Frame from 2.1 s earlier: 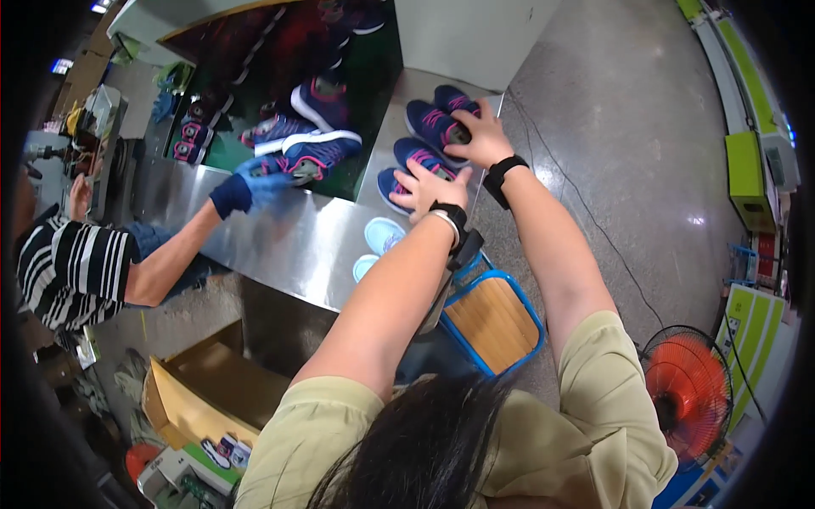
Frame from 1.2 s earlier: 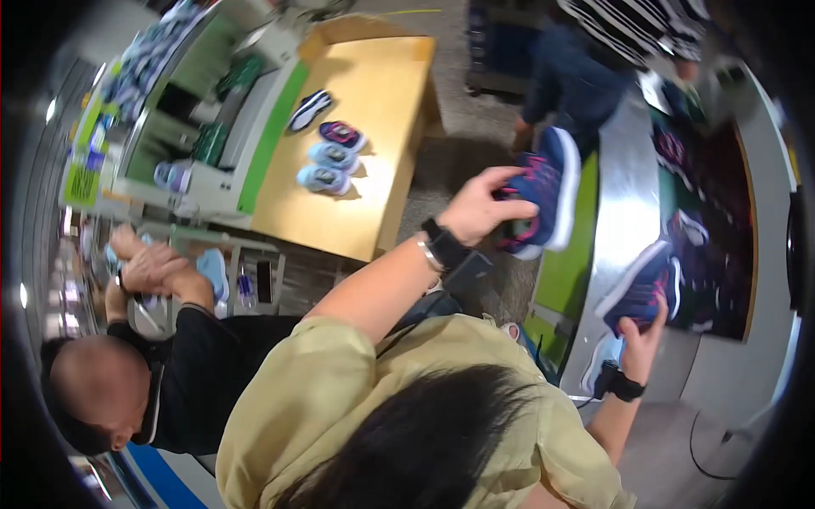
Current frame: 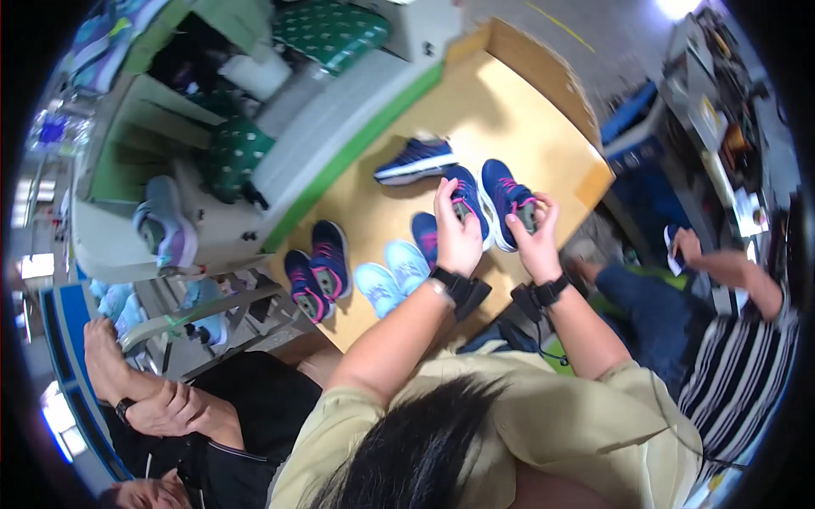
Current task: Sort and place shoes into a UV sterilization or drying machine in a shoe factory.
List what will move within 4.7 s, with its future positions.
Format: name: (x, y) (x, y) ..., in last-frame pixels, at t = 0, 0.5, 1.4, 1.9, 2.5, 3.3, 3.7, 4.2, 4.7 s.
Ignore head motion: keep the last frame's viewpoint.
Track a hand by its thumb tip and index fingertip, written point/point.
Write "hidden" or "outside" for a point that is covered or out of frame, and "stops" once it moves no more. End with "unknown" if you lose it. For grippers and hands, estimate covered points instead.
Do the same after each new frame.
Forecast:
navy sneaker with pink laces: (465, 204) (372, 162) (210, 109) hidden hidden hidden hidden hidden hidden
navy sneaker with pink laces: (507, 201) (446, 135) (302, 21) hidden hidden hidden hidden hidden hidden
navy sneaker with pink laces: (306, 285) (306, 285) (303, 269) (217, 142) (194, 115) stops
navy sneaker with pink laces: (330, 260) (330, 260) (331, 241) (286, 28) hidden hidden (270, 21) (270, 21) hidden
navy sneaker with pink laces: (415, 162) (415, 162) (415, 162) (415, 162) (428, 152) (330, 209) (230, 163) (219, 140) (203, 133)
navy sneaker with pink laces: hidden hidden (529, 119) (529, 119) (489, 195) (460, 184) (362, 55) (322, 31) (291, 28)
left hand: (469, 216)/(454, 180) (193, 137)/(184, 125) (323, 283)/(292, 271) (218, 137)/(196, 137) (414, 176)/(399, 135) (346, 223)/(313, 199) (256, 171)/(209, 165) (246, 146)/(201, 148) (313, 264)/(291, 238)
right hand: (505, 215)/(529, 191) (283, 43)/(277, 18) (336, 247)/(339, 208) (295, 41)/(299, 11) (525, 216)/(499, 194) (462, 215)/(483, 173) (377, 84)/(398, 30) (331, 55)/(351, 20) (428, 155)/(436, 114)

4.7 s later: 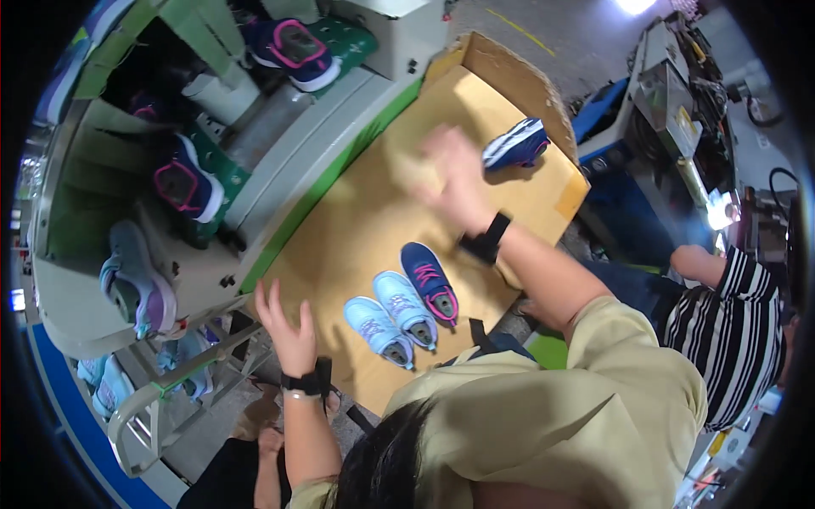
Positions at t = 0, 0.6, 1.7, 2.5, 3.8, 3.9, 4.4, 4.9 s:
navy sneaker with pink laces: (429, 282) (429, 282) (234, 235) (200, 179) hidden hidden hidden hidden
navy sneaker with pink laces: (516, 145) (498, 219) (366, 87) (309, 51) hidden hidden hidden hidden
light blue sneaker: hidden hidden hidden hidden (516, 486) (515, 487) (501, 454) (329, 384)
light blue sneaker: hidden hidden hidden hidden (527, 491) (527, 492) (530, 446) (343, 364)
left hand: (302, 306)/(277, 280) (353, 328)/(335, 305) (269, 270)/(202, 241) (300, 298)/(257, 284) (498, 456)/(508, 448) (495, 459)/(505, 449) (457, 450)/(463, 431) (336, 386)/(307, 361)
right hand: (418, 185)/(427, 142) (488, 238)/(501, 193) (385, 118)/(408, 59) (393, 181)/(401, 144) (497, 499)/(520, 493) (499, 499)/(520, 492) (493, 469)/(515, 449) (353, 400)/(347, 372)

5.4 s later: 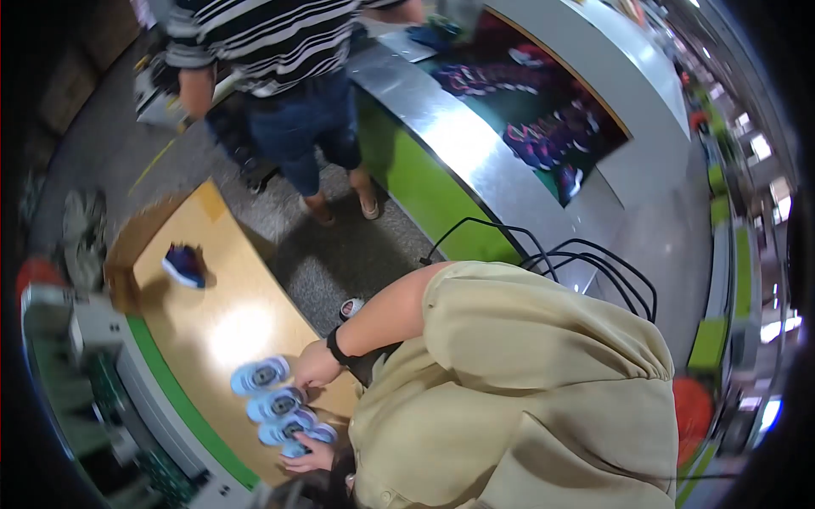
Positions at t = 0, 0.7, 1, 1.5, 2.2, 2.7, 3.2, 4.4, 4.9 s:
light blue sneaker: (260, 375) (260, 375) (260, 375) (260, 375) (255, 366) (241, 365) (241, 365) (186, 375) (90, 376)
light blue sneaker: (275, 405) (275, 405) (275, 405) (275, 405) (275, 405) (267, 393) (158, 406) (89, 383) (89, 383)
light blue sneaker: (308, 440) (287, 435) (286, 436) (292, 438) (294, 444) (294, 444) (294, 444) (199, 430) (125, 461)
light blue sneaker: (284, 428) (277, 417) (276, 416) (278, 418) (277, 418) (269, 420) (271, 422) (120, 470) (120, 470)
left hand: (294, 433)/(277, 453) (289, 406)/(261, 411) (284, 405)/(255, 409) (283, 414)/(254, 428) (320, 442)/(304, 464) (292, 405)/(270, 422) (289, 409)/(267, 413) (228, 410)/(218, 432) (148, 436)/(150, 469)
right hand: (311, 387)/(307, 389) (364, 332)/(358, 330) (391, 327)/(384, 325) (384, 327)/(378, 325) (282, 365)/(248, 350) (298, 390)/(258, 389) (150, 385)/(132, 385) (200, 364)/(172, 347) (104, 374)/(83, 354)

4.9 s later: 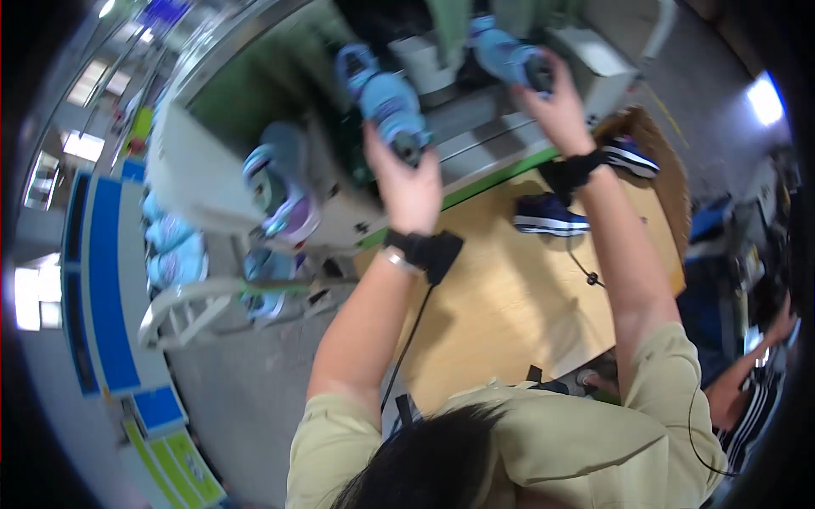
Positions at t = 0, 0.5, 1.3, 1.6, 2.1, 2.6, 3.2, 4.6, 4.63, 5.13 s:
light blue sneaker: (395, 115) (424, 120) (424, 120) (424, 120) (424, 120) (424, 120) (424, 120) hidden hidden hidden
navy sneaker with pink laces: (622, 243) (622, 243) (528, 324) (524, 314) (500, 303) (500, 303) (538, 163) hidden hidden hidden
navy sneaker with pink laces: (550, 216) (527, 228) (460, 305) (459, 299) (461, 316) stops
navy sneaker with pink laces: hidden hidden hidden (589, 190) (579, 190) (423, 296) (406, 262) (359, 86) stops
left hand: (428, 147)/(366, 123) (470, 235)/(434, 197) (461, 351)/(432, 314) (458, 320)/(438, 290) (446, 319)/(431, 295) (426, 321)/(403, 287) (433, 296)/(381, 257) (435, 340)/(417, 321) (435, 336)/(417, 318) (419, 332)/(417, 322)
right hand: (515, 88)/(537, 51) (536, 243)/(542, 232) (543, 333)/(536, 315) (516, 331)/(535, 298) (566, 191)/(591, 179) (488, 285)/(486, 250) (547, 193)/(576, 152) (550, 314)/(551, 304) (558, 302)/(559, 296) (621, 254)/(651, 220)

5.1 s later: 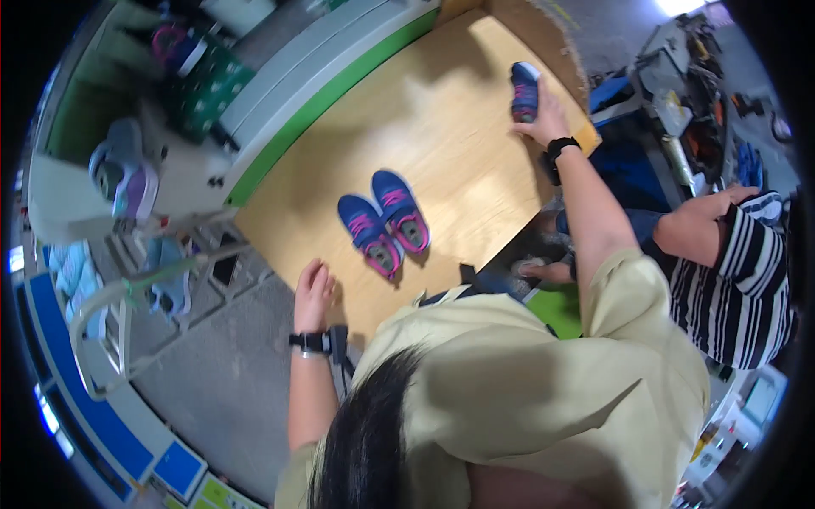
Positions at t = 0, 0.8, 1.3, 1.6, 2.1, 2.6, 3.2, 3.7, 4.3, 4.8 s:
navy sneaker with pink laces: (400, 210) (373, 236) (351, 261) stops
navy sneaker with pink laces: (523, 93) (413, 210) (386, 245) (386, 245) (386, 245) (386, 245) (381, 240) (406, 200) outside outside
navy sneaker with pink laces: hidden hidden hidden hidden (480, 19) (453, 42) (326, 160) (230, 130) (147, 81) (147, 81)
left hand: (322, 270)/(320, 261) (410, 248)/(392, 215) (389, 286)/(371, 246) (392, 282)/(367, 234) (387, 276)/(383, 240) (344, 272)/(317, 250) (357, 177)/(328, 147) (269, 140)/(228, 120) (298, 205)/(260, 171) (347, 334)/(339, 325)
right hand: (516, 123)/(539, 79) (420, 233)/(431, 186) (423, 279)/(424, 239) (423, 307)/(423, 261) (434, 295)/(436, 267) (448, 43)/(472, 38) (381, 228)/(383, 175) (426, 202)/(434, 162) (326, 23)/outside (436, 265)/(426, 220)

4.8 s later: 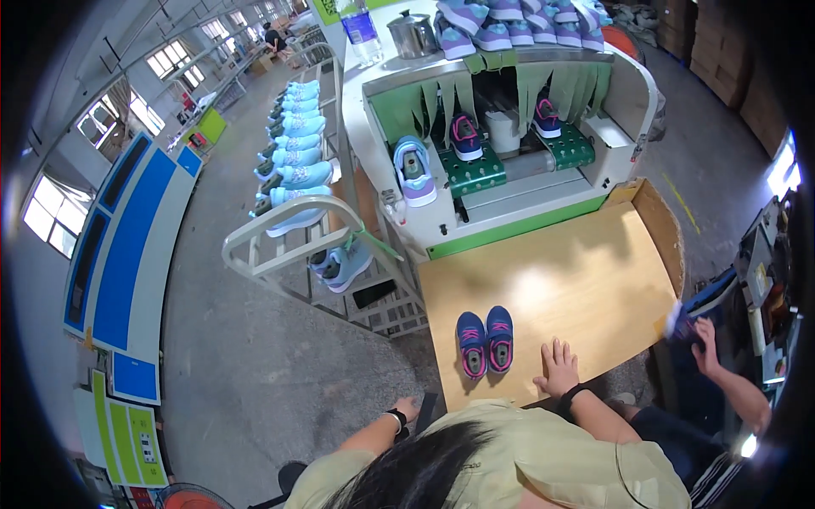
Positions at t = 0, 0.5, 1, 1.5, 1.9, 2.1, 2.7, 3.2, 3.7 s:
navy sneaker with pink laces: hidden (617, 235) (617, 235) (591, 241) (553, 314) (525, 328) stops
left hand: (419, 409)/(415, 400) (430, 385)/(426, 375) (407, 409)/(402, 404) (445, 357)/(435, 333) (490, 348)/(486, 323) (497, 343)/(497, 315) (511, 351)/(523, 319) (511, 360)/(533, 330) (506, 366)/(527, 337)
right hand: (534, 383)/(545, 346) (527, 389)/(542, 352) (600, 310)/(609, 306) (598, 270)/(599, 254) (529, 331)/(548, 313) (499, 338)/(524, 312) (501, 495)/(502, 494) (510, 501)/(515, 502) (604, 356)/(617, 324)

